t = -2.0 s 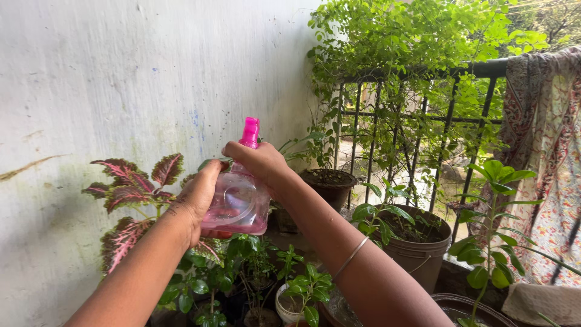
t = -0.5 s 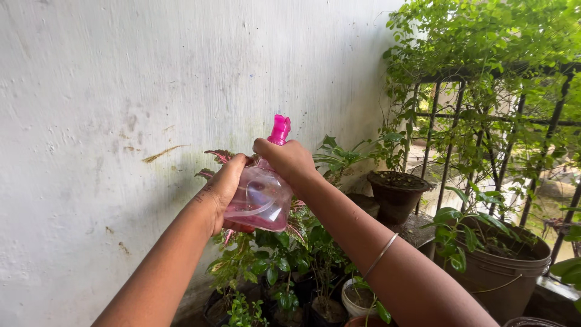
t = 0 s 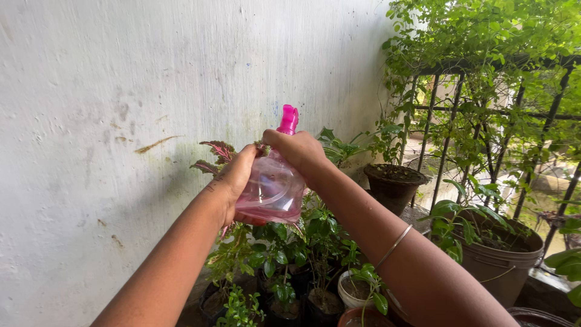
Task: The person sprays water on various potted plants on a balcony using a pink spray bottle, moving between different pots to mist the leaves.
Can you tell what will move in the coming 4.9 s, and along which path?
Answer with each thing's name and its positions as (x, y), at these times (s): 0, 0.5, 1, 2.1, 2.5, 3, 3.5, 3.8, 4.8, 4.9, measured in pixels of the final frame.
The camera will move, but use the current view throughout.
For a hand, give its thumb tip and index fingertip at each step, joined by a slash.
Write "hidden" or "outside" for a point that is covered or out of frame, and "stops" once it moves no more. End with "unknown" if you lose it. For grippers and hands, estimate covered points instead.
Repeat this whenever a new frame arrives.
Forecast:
pink translucent spray bottle: (273, 180) (267, 203) (257, 221) (278, 238) (280, 242) (289, 251) (312, 264) (318, 276) (339, 288) (344, 291)
left hand: (254, 145)/(276, 175) (248, 170)/(272, 197) (235, 192)/(254, 207) (254, 201)/(269, 224) (255, 201)/(273, 217) (262, 213)/(275, 221) (288, 221)/(313, 244) (295, 234)/(314, 249) (318, 249)/(333, 263) (323, 250)/(337, 266)
right hand: (270, 142)/(280, 157) (263, 165)/(274, 179) (242, 183)/(245, 188) (259, 197)/(258, 205) (259, 201)/(257, 205) (263, 213)/(256, 219) (292, 225)/(288, 224) (298, 235)/(297, 239) (323, 253)/(317, 246) (328, 256)/(323, 249)

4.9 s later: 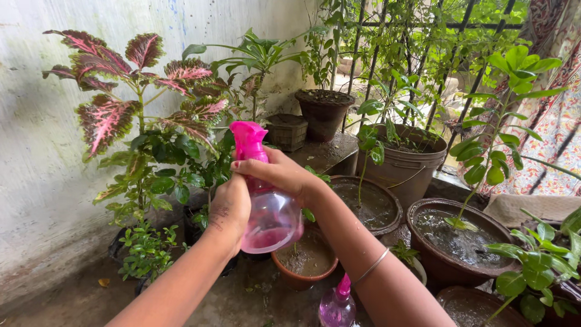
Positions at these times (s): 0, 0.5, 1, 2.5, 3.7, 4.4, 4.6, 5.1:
pink translucent spray bottle: (264, 203) (295, 209) (304, 199) (298, 217) (316, 216) (324, 207) (325, 201) (341, 208)
left hand: (235, 164)/(258, 182) (266, 175)/(283, 188) (275, 167)/(293, 178) (269, 188)/(289, 201) (295, 189)/(312, 205) (302, 186)/(317, 199) (307, 179)/(320, 196) (326, 190)/(332, 205)
right hand: (238, 166)/(235, 162) (271, 173)/(260, 165) (283, 162)/(281, 161) (270, 188)/(270, 190) (294, 186)/(295, 185) (307, 178)/(308, 177) (313, 169)/(318, 167) (329, 176)/(331, 178)

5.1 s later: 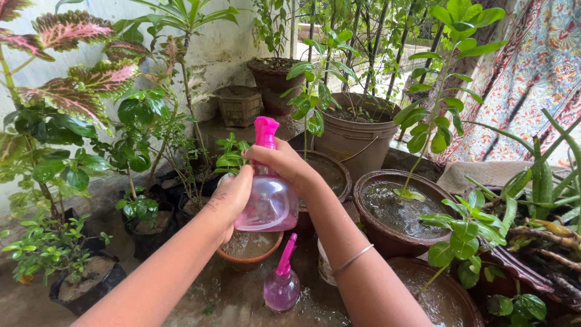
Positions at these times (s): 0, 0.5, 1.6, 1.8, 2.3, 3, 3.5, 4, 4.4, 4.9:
pink translucent spray bottle: (267, 188) (289, 195) (297, 190) (296, 189) (299, 201) (311, 196) (324, 196) (310, 178) (314, 169) (324, 160)
left hand: (248, 169)/(260, 186) (271, 173)/(278, 191) (276, 158)/(291, 178) (273, 158)/(292, 180) (283, 160)/(303, 186) (296, 155)/(314, 178) (306, 154)/(320, 179) (290, 131)/(312, 159) (287, 131)/(310, 151) (294, 119)/(329, 138)
right hand: (248, 154)/(254, 155) (264, 162)/(262, 165) (264, 152)/(266, 150) (264, 150)/(271, 151) (268, 158)/(280, 153) (283, 154)/(297, 150) (296, 148)/(308, 135) (289, 128)/(305, 111) (289, 120)/(305, 106) (308, 104)/(318, 94)

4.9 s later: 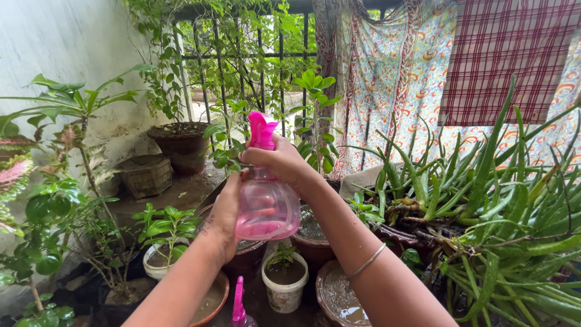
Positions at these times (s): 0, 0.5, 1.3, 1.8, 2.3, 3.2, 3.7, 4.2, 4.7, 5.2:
pink translucent spray bottle: (266, 193) (278, 204) (295, 204) (279, 199) (277, 198) (306, 183) (321, 189) (322, 204) (324, 202) (347, 196)
left hand: (238, 169)/(265, 176) (253, 185)/(280, 198) (268, 185)/(294, 200) (251, 178)/(272, 189) (249, 177)/(273, 186) (281, 159)/(291, 176) (297, 171)/(312, 177) (303, 184)/(314, 191) (306, 186)/(310, 191) (328, 175)/(337, 185)
right hand: (245, 156)/(248, 147) (255, 173)/(253, 171) (269, 174)/(267, 171) (253, 166)/(253, 162) (251, 167)/(249, 157) (293, 146)/(289, 134) (301, 157)/(303, 153) (308, 174)/(309, 171) (318, 171)/(324, 168) (340, 163)/(345, 159)

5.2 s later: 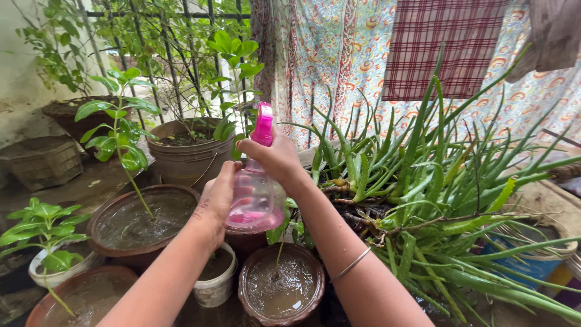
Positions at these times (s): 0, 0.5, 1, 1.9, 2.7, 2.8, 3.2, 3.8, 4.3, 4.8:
pink translucent spray bottle: (257, 184) (259, 179) (243, 166) (253, 168) (288, 186) (290, 188) (295, 191) (314, 189) (302, 180) (281, 163)
left hand: (231, 161)/(248, 172) (236, 156)/(255, 169) (214, 134)/(236, 150) (220, 138)/(246, 154) (260, 161)/(283, 173) (261, 166)/(283, 178) (269, 166)/(290, 176) (287, 167)/(303, 179) (279, 148)/(288, 167) (260, 121)/(275, 142)
right hand: (243, 146)/(255, 141) (237, 143)/(250, 132) (220, 127)/(234, 112) (229, 127)/(243, 114) (256, 153)/(256, 141) (258, 156)/(259, 149) (263, 158)/(265, 149) (288, 156)/(288, 148) (281, 141)/(279, 130) (269, 113)/(271, 104)

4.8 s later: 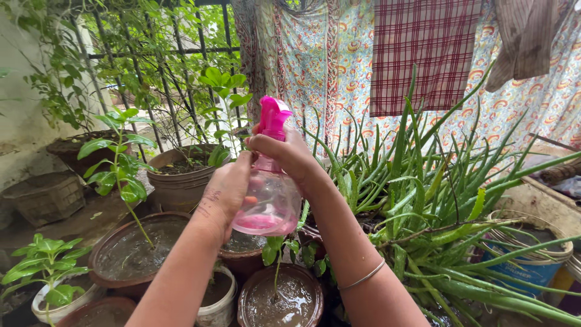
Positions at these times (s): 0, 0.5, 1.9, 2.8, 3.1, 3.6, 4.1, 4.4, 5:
pink translucent spray bottle: (268, 185) (254, 181) (238, 183) (296, 217) (302, 227) (318, 247) (324, 234) (334, 223) (353, 209)
left hand: (245, 149)/(262, 166) (226, 145)/(248, 162) (211, 143)/(238, 158) (269, 181)/(289, 194) (276, 200)/(293, 216) (291, 224)/(306, 235) (301, 206)/(316, 224) (310, 195)/(324, 212) (331, 185)/(338, 198)
right hand: (253, 142)/(255, 132) (231, 141)/(237, 131) (202, 138)/(223, 122) (266, 183)/(273, 179) (270, 193)/(276, 195) (286, 217)/(291, 223) (297, 205)/(298, 205) (309, 191)/(312, 189) (335, 174)/(344, 170)

